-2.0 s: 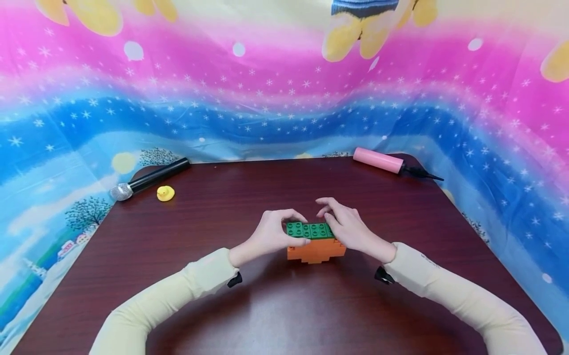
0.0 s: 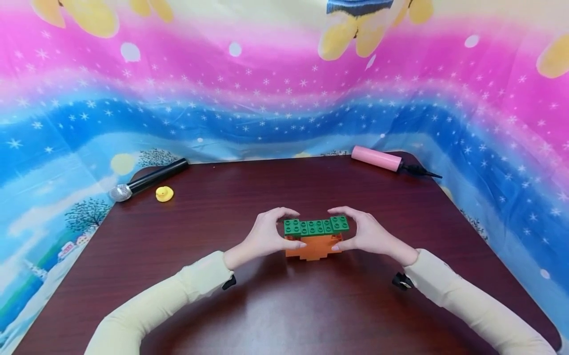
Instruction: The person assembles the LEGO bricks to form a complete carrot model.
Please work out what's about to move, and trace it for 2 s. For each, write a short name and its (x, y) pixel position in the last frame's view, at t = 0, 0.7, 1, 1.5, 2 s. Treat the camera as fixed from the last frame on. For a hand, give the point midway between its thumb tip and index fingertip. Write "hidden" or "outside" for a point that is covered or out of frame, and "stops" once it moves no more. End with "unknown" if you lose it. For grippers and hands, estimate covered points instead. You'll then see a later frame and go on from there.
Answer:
orange and green LEGO carrot: (316, 240) (314, 240) (310, 225) (300, 201) (296, 206)
left hand: (299, 231) (285, 244) (283, 227) (276, 202) (274, 207)
right hand: (325, 229) (326, 240) (325, 226) (317, 201) (311, 204)

